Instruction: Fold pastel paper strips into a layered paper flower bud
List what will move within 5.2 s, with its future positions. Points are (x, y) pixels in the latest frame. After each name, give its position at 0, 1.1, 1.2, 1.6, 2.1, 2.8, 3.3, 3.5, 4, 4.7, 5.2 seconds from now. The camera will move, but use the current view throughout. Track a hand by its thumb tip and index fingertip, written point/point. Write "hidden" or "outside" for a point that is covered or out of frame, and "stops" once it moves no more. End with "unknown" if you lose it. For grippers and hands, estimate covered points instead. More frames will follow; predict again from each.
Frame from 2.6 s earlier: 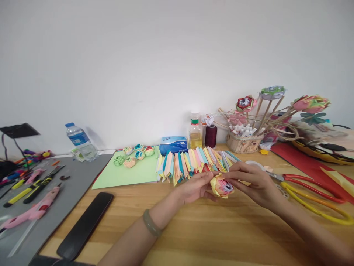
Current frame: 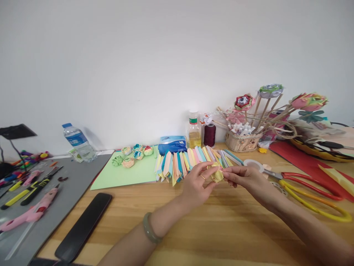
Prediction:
yellow and pink paper flower bud: (217, 174) (217, 174) (216, 174) (217, 175) (218, 175) (217, 174) (216, 174) (217, 174) (220, 181) (221, 189) (216, 175)
left hand: (216, 182)/(220, 167) (215, 181)/(218, 166) (215, 180)/(218, 166) (215, 181)/(220, 168) (214, 181)/(220, 169) (213, 181)/(222, 169) (213, 180)/(222, 169) (213, 181)/(221, 168) (215, 176)/(218, 172) (213, 176)/(224, 177) (207, 168)/(217, 167)
right hand: (222, 173)/(223, 181) (220, 171)/(222, 179) (220, 173)/(221, 179) (219, 177)/(222, 180) (219, 176)/(221, 181) (218, 177)/(223, 181) (217, 177)/(222, 181) (216, 177)/(221, 181) (225, 172)/(221, 174) (225, 176)/(228, 179) (232, 167)/(233, 172)

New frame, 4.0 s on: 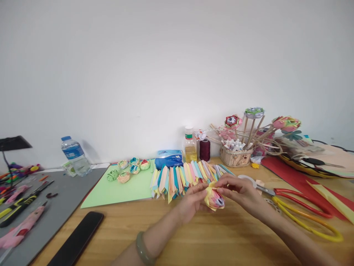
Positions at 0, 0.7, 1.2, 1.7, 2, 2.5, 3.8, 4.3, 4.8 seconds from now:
yellow and pink paper flower bud: (214, 198) (215, 206) (210, 192) (211, 190) (215, 199) (213, 197) (208, 187) stops
left hand: (209, 193)/(212, 188) (207, 192)/(218, 193) (201, 184)/(211, 183) (204, 190)/(208, 177) (202, 183)/(218, 194) (205, 188)/(214, 190) (215, 200)/(209, 179) (217, 203)/(210, 179) (214, 200)/(208, 177)
right hand: (218, 189)/(215, 190) (218, 193)/(221, 196) (224, 183)/(225, 188) (219, 186)/(214, 186) (222, 191)/(216, 192) (220, 192)/(215, 190) (215, 190)/(212, 197) (214, 192)/(214, 198) (215, 194)/(214, 199)

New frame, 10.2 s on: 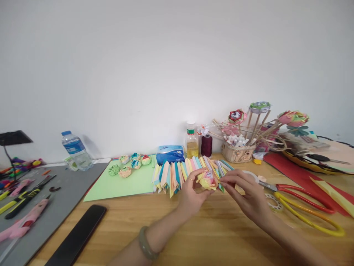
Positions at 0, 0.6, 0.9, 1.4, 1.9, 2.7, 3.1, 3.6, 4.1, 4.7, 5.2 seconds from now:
yellow and pink paper flower bud: (207, 180) (209, 182) (207, 180) (211, 185) (207, 180) (207, 183) (207, 185) (208, 187) (216, 190) (207, 184) (208, 184)
left hand: (215, 191)/(205, 171) (215, 192)/(206, 172) (216, 193)/(204, 171) (205, 186)/(199, 169) (205, 178)/(209, 175) (218, 193)/(208, 177) (219, 197)/(210, 177) (223, 198)/(210, 179) (221, 198)/(216, 179) (208, 189)/(213, 177) (208, 191)/(215, 178)
right hand: (223, 183)/(218, 182) (225, 184)/(218, 184) (217, 197)/(216, 180) (216, 194)/(215, 172) (220, 185)/(219, 171) (218, 186)/(215, 183) (219, 185)/(212, 180) (217, 187)/(210, 185) (220, 182)/(214, 183) (214, 183)/(213, 189) (213, 187)/(215, 193)

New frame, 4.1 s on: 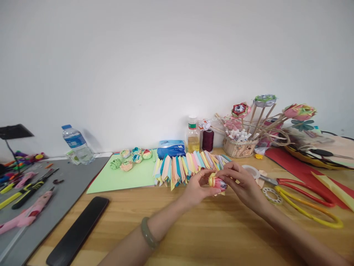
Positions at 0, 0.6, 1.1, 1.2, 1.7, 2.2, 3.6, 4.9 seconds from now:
yellow and pink paper flower bud: (217, 183) (209, 178) (209, 178) (209, 178) (208, 177) (208, 178) (211, 179) (211, 179)
left hand: (223, 191)/(217, 173) (209, 182)/(214, 171) (209, 185)/(217, 172) (208, 185)/(216, 172) (205, 185)/(214, 172) (205, 184)/(214, 172) (210, 185)/(216, 169) (211, 187)/(218, 171)
right hand: (222, 176)/(215, 177) (215, 177)/(214, 182) (215, 181)/(216, 186) (215, 181)/(216, 186) (215, 180)/(214, 182) (214, 180)/(215, 183) (215, 181)/(218, 185) (218, 182)/(219, 186)

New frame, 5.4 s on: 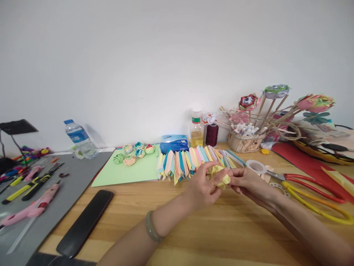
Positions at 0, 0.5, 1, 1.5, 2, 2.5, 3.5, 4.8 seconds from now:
yellow and pink paper flower bud: (220, 177) (219, 175) (217, 173) (214, 175) (218, 181) (220, 183) stops
left hand: (219, 186)/(228, 170) (221, 186)/(226, 168) (219, 183)/(225, 167) (221, 181)/(220, 165) (225, 179)/(222, 169) (224, 181)/(224, 175) (220, 184)/(225, 172) (213, 169)/(225, 178)
right hand: (225, 178)/(226, 182) (224, 177)/(223, 180) (224, 178)/(224, 180) (225, 169)/(225, 178) (222, 172)/(220, 174) (222, 174)/(224, 178) (228, 166)/(227, 169) (225, 175)/(220, 172)

